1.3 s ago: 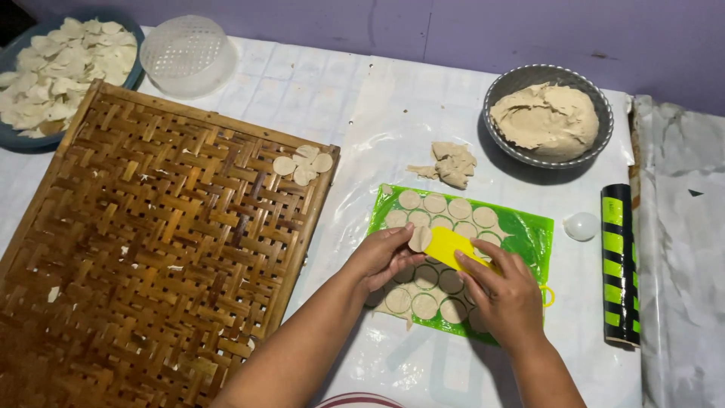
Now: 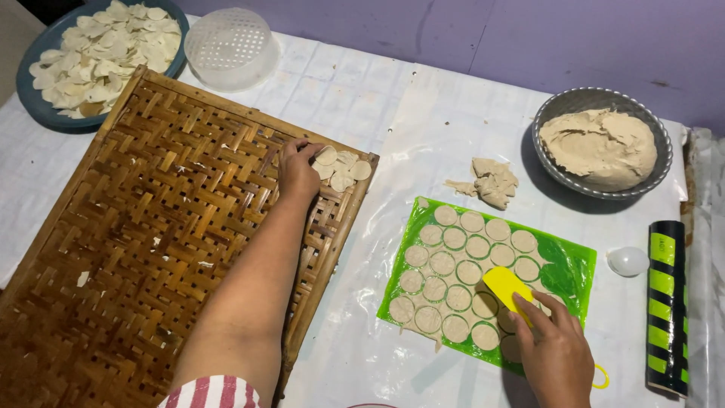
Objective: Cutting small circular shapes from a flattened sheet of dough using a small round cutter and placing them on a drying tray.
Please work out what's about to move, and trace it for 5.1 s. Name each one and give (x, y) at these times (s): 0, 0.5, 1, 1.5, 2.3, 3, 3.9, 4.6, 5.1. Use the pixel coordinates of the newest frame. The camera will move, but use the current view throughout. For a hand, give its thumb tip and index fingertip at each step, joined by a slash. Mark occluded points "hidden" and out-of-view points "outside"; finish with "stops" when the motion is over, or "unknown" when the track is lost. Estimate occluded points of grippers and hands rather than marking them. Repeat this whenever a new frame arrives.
yellow plastic spatula: (510, 290) (551, 303) (606, 337) (596, 337) (563, 319) (487, 308) (505, 315) (593, 344) (594, 373)
small dough circle: (318, 153) (333, 153) stops
small dough circle: hidden hidden (556, 306) (556, 306) (529, 299) (389, 249) (321, 185) (334, 187) (334, 187)
left hand: (312, 169)/(327, 152) (320, 179)/(311, 129) (408, 281)/(412, 250) (440, 318)/(452, 287) (475, 290)/(495, 299) (393, 250)/(388, 245) (321, 195)/(321, 180) (319, 207)/(300, 171) (436, 304)/(442, 269)
right hand: (513, 318)/(517, 299) (552, 332)/(558, 314) (607, 362)/(614, 348) (596, 359)/(602, 347) (571, 355)/(575, 331) (495, 340)/(497, 319) (510, 343)/(516, 323) (591, 375)/(600, 358) (593, 401)/(600, 385)

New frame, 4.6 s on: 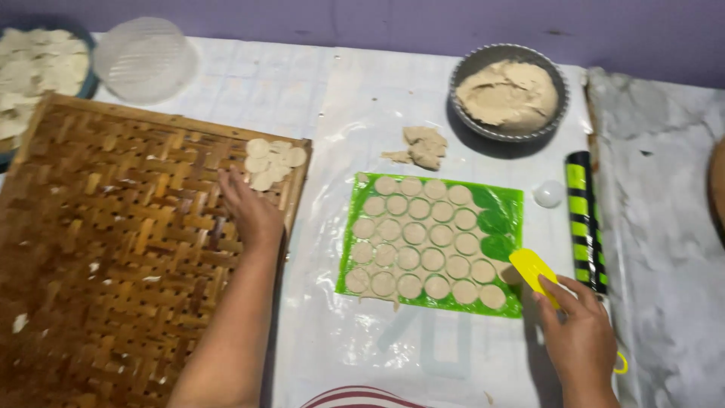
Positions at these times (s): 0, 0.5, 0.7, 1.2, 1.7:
yellow plastic spatula: (534, 271) (541, 298) (539, 291) (546, 274) (484, 281)
small dough circle: (509, 273) (509, 273) (509, 273) (528, 254) (446, 264)
left hand: (260, 200)/(232, 168) (387, 267)/(385, 232) (400, 277)/(403, 243) (410, 282)/(413, 251) (438, 261)/(447, 260)
right hand: (536, 299)/(541, 282) (543, 322)/(548, 307) (541, 317)/(546, 301) (544, 299)/(551, 283) (496, 312)/(494, 290)

